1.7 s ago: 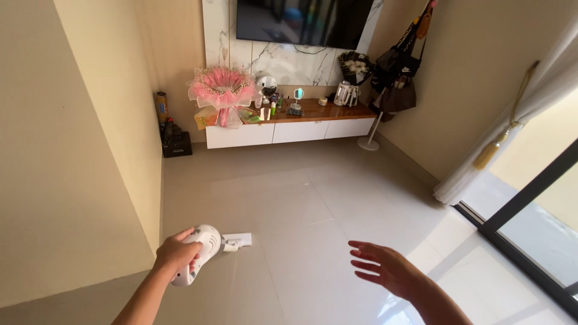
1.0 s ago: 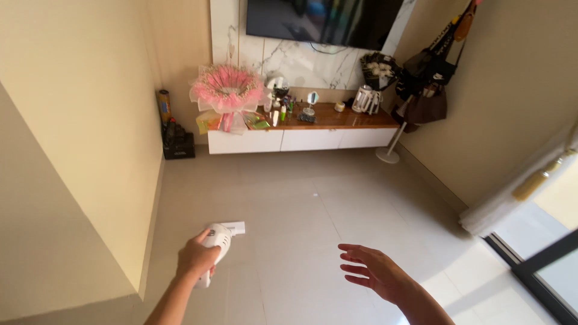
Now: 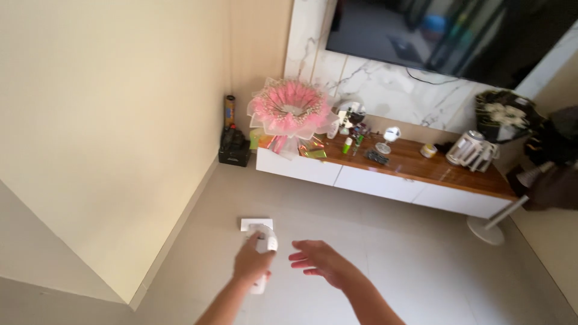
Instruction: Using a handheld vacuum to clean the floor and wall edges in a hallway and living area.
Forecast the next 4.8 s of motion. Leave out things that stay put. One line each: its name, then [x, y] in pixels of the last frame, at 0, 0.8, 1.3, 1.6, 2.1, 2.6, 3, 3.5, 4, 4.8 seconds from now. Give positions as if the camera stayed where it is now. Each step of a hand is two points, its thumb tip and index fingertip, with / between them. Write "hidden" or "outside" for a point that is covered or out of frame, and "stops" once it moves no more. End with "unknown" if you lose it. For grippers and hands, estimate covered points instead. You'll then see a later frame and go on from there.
white stick vacuum cleaner: [265, 242] [276, 221] [252, 201] [247, 199] [247, 197] [257, 203] [252, 234] [238, 234] [202, 208] [203, 194]
left hand: [272, 252]/[260, 232] [218, 214]/[225, 212] [185, 196]/[192, 197] [183, 205]/[189, 206] [186, 210]/[192, 212] [182, 209]/[190, 209] [167, 216]/[176, 214] [172, 217]/[180, 214] [199, 229]/[196, 206] [199, 205]/[193, 189]
right hand: [296, 244]/[292, 248] [284, 233]/[288, 210] [247, 208]/[265, 199] [240, 203]/[260, 199] [242, 198]/[262, 198] [255, 206]/[272, 202] [249, 245]/[274, 228] [233, 245]/[260, 219] [199, 204]/[203, 207] [292, 190]/[286, 192]

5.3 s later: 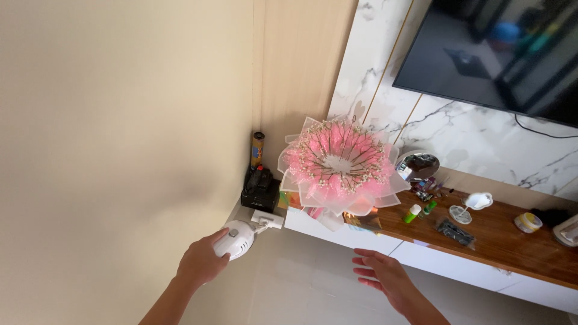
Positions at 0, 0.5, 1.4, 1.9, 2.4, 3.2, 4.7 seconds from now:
white stick vacuum cleaner: [235, 240] [202, 283] [169, 285] [216, 244] [232, 239] [191, 293] [204, 253]
left hand: [228, 257]/[227, 229] [188, 304]/[193, 267] [149, 304]/[153, 269] [211, 262]/[202, 236] [223, 262]/[225, 231] [177, 320]/[183, 279] [191, 274]/[190, 241]
right hand: [368, 257]/[357, 252] [357, 290]/[349, 284] [344, 267]/[355, 271] [361, 233]/[365, 237] [372, 241]/[378, 244] [365, 244]/[356, 245] [375, 222]/[354, 233]

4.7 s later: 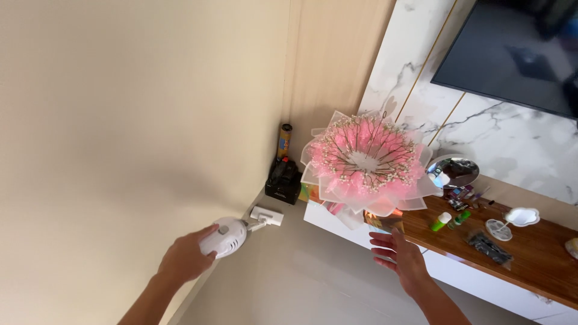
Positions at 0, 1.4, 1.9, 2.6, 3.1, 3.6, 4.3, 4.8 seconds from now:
white stick vacuum cleaner: [227, 237] [235, 227] [205, 260] [185, 278] [215, 242] [236, 229] [241, 234] [218, 259]
left hand: [214, 255]/[216, 225] [220, 245]/[231, 216] [185, 282]/[200, 245] [163, 302]/[179, 261] [199, 261]/[208, 228] [222, 249]/[229, 219] [229, 254]/[235, 222] [199, 282]/[213, 246]
right hand: [397, 229]/[374, 237] [415, 228]/[402, 227] [423, 262]/[405, 260] [396, 275]/[376, 270] [417, 255]/[397, 257] [412, 249]/[395, 251] [428, 237]/[413, 238] [424, 260]/[406, 258]

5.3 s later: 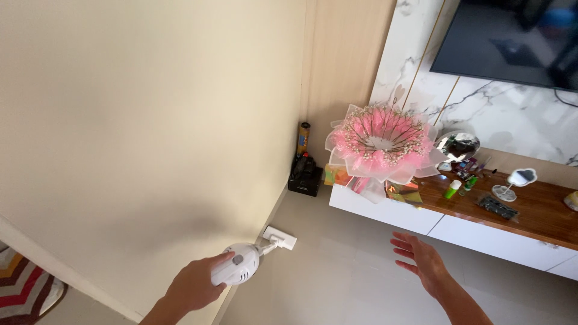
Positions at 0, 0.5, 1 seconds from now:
white stick vacuum cleaner: [238, 265] [255, 246] [278, 223]
left hand: [222, 286]/[232, 253] [243, 268]/[250, 237] [269, 241]/[272, 216]
right hand: [408, 234]/[395, 237] [414, 236]/[403, 240] [421, 219]/[411, 223]

